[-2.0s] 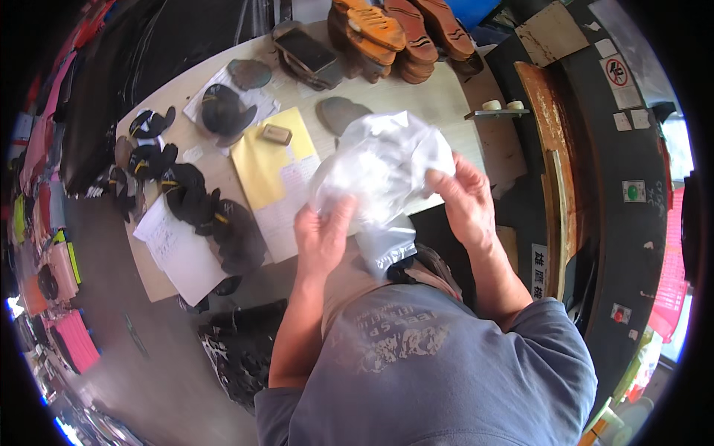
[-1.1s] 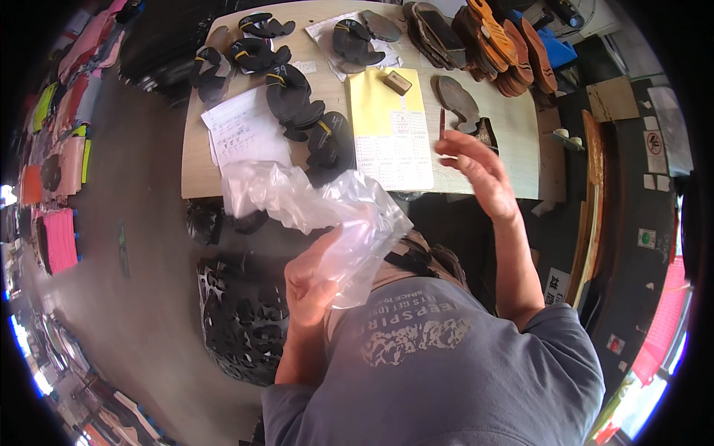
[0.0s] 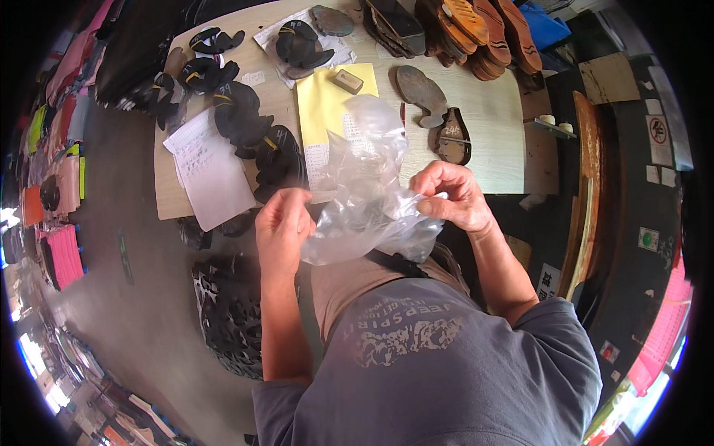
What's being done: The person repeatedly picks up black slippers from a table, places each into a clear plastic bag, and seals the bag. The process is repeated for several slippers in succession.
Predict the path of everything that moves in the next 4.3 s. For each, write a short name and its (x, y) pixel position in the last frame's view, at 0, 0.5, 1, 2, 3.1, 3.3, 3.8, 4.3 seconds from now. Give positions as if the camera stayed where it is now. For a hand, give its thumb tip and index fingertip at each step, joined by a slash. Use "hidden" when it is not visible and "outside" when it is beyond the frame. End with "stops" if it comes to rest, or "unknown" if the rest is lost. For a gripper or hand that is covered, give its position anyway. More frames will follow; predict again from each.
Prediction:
clear plastic bag: (366, 195) (389, 226) (353, 221) (331, 220) (323, 225) (332, 229) (289, 253) (184, 153)
left hand: (300, 194)/(314, 195) (359, 213)/(371, 207) (303, 203)/(310, 204) (282, 215)/(275, 201) (241, 269)/(242, 273) (276, 271)/(255, 244) (188, 267)/(189, 255) (203, 279)/(204, 271)
right hand: (419, 209)/(418, 194) (427, 256)/(420, 245) (411, 234)/(405, 179) (352, 240)/(361, 234) (403, 159)/(418, 167) (367, 158)/(387, 167) (363, 218)/(363, 210) (299, 180)/(277, 173)

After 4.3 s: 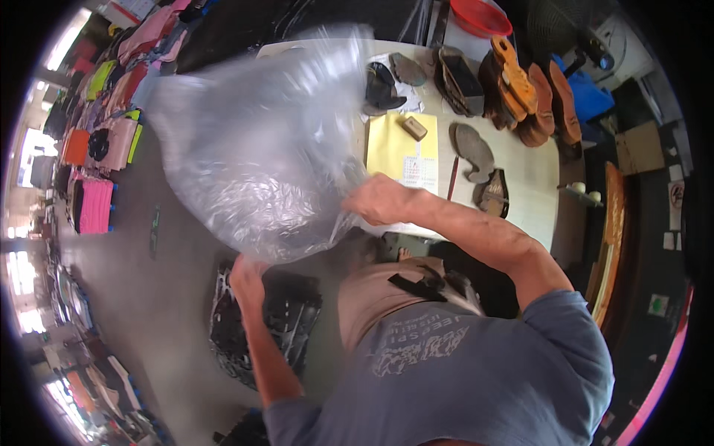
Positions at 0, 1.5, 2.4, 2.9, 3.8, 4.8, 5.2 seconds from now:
clear plastic bag: (262, 151) (491, 144) stops
black shoe piece stack marked 41: hidden (347, 189) (364, 189) (338, 192) (301, 181) (295, 178) (298, 159)
black shoe piece stack marked 40: (382, 87) (382, 87) (382, 87) (382, 87) (380, 88) (374, 90) (333, 112)
left hand: (247, 264)/(249, 258) (338, 179)/(330, 178) (353, 186)/(349, 183) (321, 187)/(328, 177) (271, 176)/(294, 169) (269, 176)/(284, 165) (263, 157)/(290, 146)
right hand: (363, 201)/(345, 190) (469, 221)/(478, 196) (363, 206)/(381, 189) (337, 196)/(352, 185) (367, 98)/(399, 99) (368, 106)/(390, 103) (337, 144)/(356, 134)

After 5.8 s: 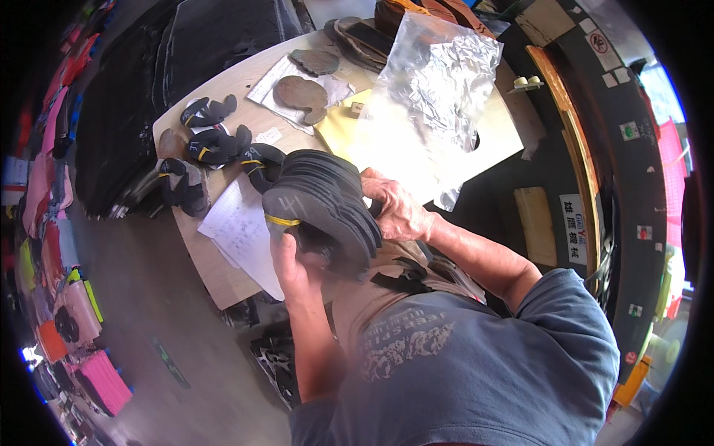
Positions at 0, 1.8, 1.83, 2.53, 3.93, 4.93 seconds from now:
black shoe piece stack marked 41: (318, 212) (491, 123) (491, 124) (526, 107) (365, 302) (357, 348)
black shoe piece stack marked 40: (329, 165) (490, 125) (491, 126) (536, 127) (376, 245) (333, 293)
green air blow gun with hose: hidden hidden hidden (632, 103) (499, 200) (489, 206)
left hand: (282, 233)/(290, 203) (527, 13)/(508, 2) (526, 17)/(508, 6) (552, 128)/(548, 127) (377, 317)/(342, 254) (354, 377)/(327, 331)
right hand: (355, 230)/(343, 198) (665, 188)/(663, 191) (667, 191)/(666, 194) (667, 247)/(671, 249) (521, 207)/(514, 196) (487, 273)/(475, 260)

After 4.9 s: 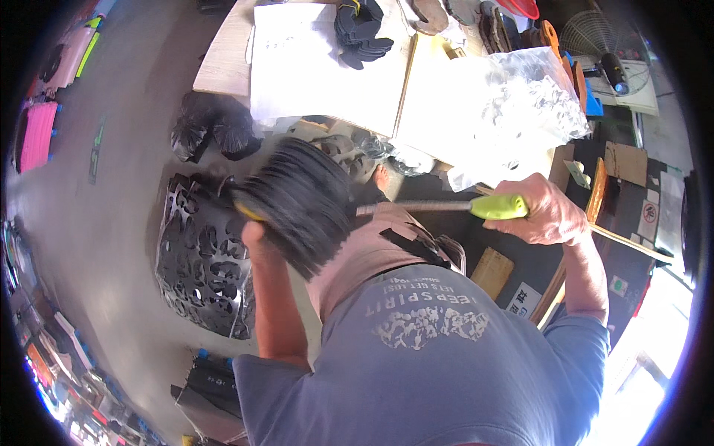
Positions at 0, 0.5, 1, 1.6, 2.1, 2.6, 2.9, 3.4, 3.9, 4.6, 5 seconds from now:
clear plastic bag: (513, 111) (513, 111) (513, 111) (513, 111) (513, 111) (513, 111) (513, 111) (513, 111) (485, 99) (500, 66) (495, 59)
black shoe piece stack marked 41: (292, 206) (250, 174) (262, 164) (271, 134) (321, 115) (407, 134) (477, 158) (498, 169) (485, 179) (502, 151) (502, 159)
black shoe piece stack marked 40: (332, 122) (294, 130) (312, 125) (314, 113) (369, 99) (443, 136) hidden hidden hidden hidden hidden
green air blow gun with hose: (498, 207) (481, 227) (463, 237) (435, 232) (440, 248) (519, 251) (545, 229) stops
left hand: (262, 234)/(278, 167) (238, 151)/(277, 114) (251, 166)/(254, 123) (288, 124)/(285, 105) (293, 104)/(318, 86) (399, 123)/(401, 120) (499, 157)/(477, 132) (525, 157)/(501, 136) (452, 73)/(455, 64) (499, 98)/(488, 96) (548, 103)/(527, 113)
right hand: (492, 228)/(489, 206) (481, 241)/(485, 229) (482, 237)/(484, 222) (480, 226)/(485, 216) (484, 238)/(488, 226) (494, 215)/(509, 144) (501, 192)/(498, 138) (526, 189)/(506, 151) (516, 188)/(491, 152) (535, 168)/(518, 141) (525, 185)/(516, 136)

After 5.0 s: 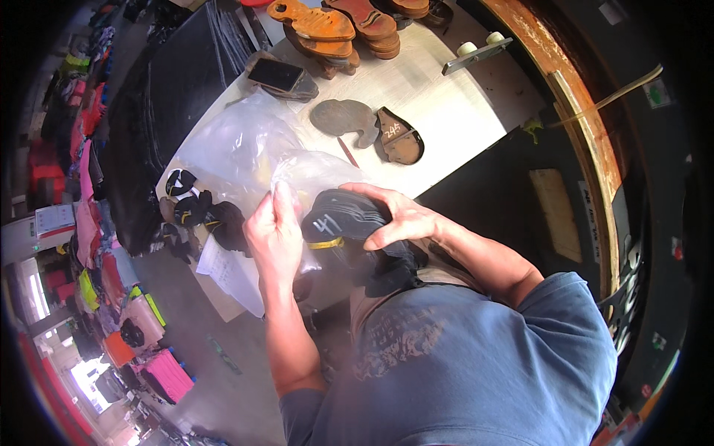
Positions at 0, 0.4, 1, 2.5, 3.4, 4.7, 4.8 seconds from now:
clear plastic bag: (262, 167) (266, 174) (328, 185) (395, 174) (404, 175) (314, 190) (314, 190)
black shoe piece stack marked 41: (351, 229) (328, 180) (306, 143) (322, 167) (320, 179) stops
black shoe piece stack marked 39: (226, 226) (226, 226) (226, 226) (226, 226) (231, 224) (224, 237) (222, 243)
left hand: (281, 186)/(295, 207) (314, 257)/(311, 259) (462, 272)/(456, 277) (348, 211)/(353, 199) (230, 236)/(238, 239) (229, 249)/(233, 235) (229, 256)/(232, 240)
right hand: (370, 247)/(342, 189) (347, 185)/(343, 158) (333, 143)/(326, 139) (343, 144)/(339, 150) (388, 193)/(386, 183) (225, 238)/(239, 203) (221, 247)/(234, 215)

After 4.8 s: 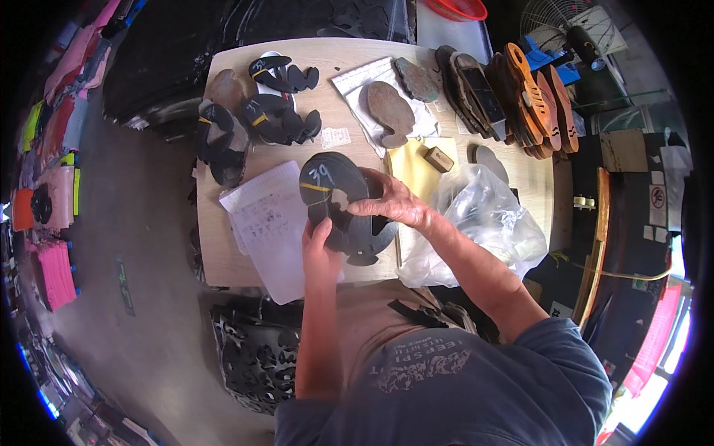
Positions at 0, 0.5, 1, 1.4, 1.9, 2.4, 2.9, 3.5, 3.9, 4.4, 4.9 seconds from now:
black shoe piece stack marked 39: (341, 203) (301, 222) (266, 242) (252, 243) (254, 245) (255, 236) (404, 228) (507, 282) (542, 286) (555, 302) (377, 326)
green air blow gun with hose: (557, 259) (557, 259) (557, 259) (557, 259) (557, 259) (557, 259) (557, 259) (557, 259) (558, 258) (533, 287) (503, 319)
left hand: (324, 220)/(328, 200) (278, 243)/(296, 214) (258, 273)/(273, 240) (247, 276)/(262, 243) (250, 275)/(266, 244) (248, 272)/(267, 239) (331, 246)/(338, 209) (392, 235)/(432, 246) (437, 231)/(476, 256) (438, 286)/(470, 266) (306, 334)/(314, 291)
right hand: (351, 210)/(353, 175) (315, 185)/(327, 163) (288, 111)/(300, 99) (290, 108)/(302, 96) (287, 115)/(298, 99) (275, 153)/(293, 140) (416, 285)/(446, 198) (517, 229)/(520, 219) (556, 267)/(557, 266) (546, 297)/(546, 295) (510, 333)/(507, 329)

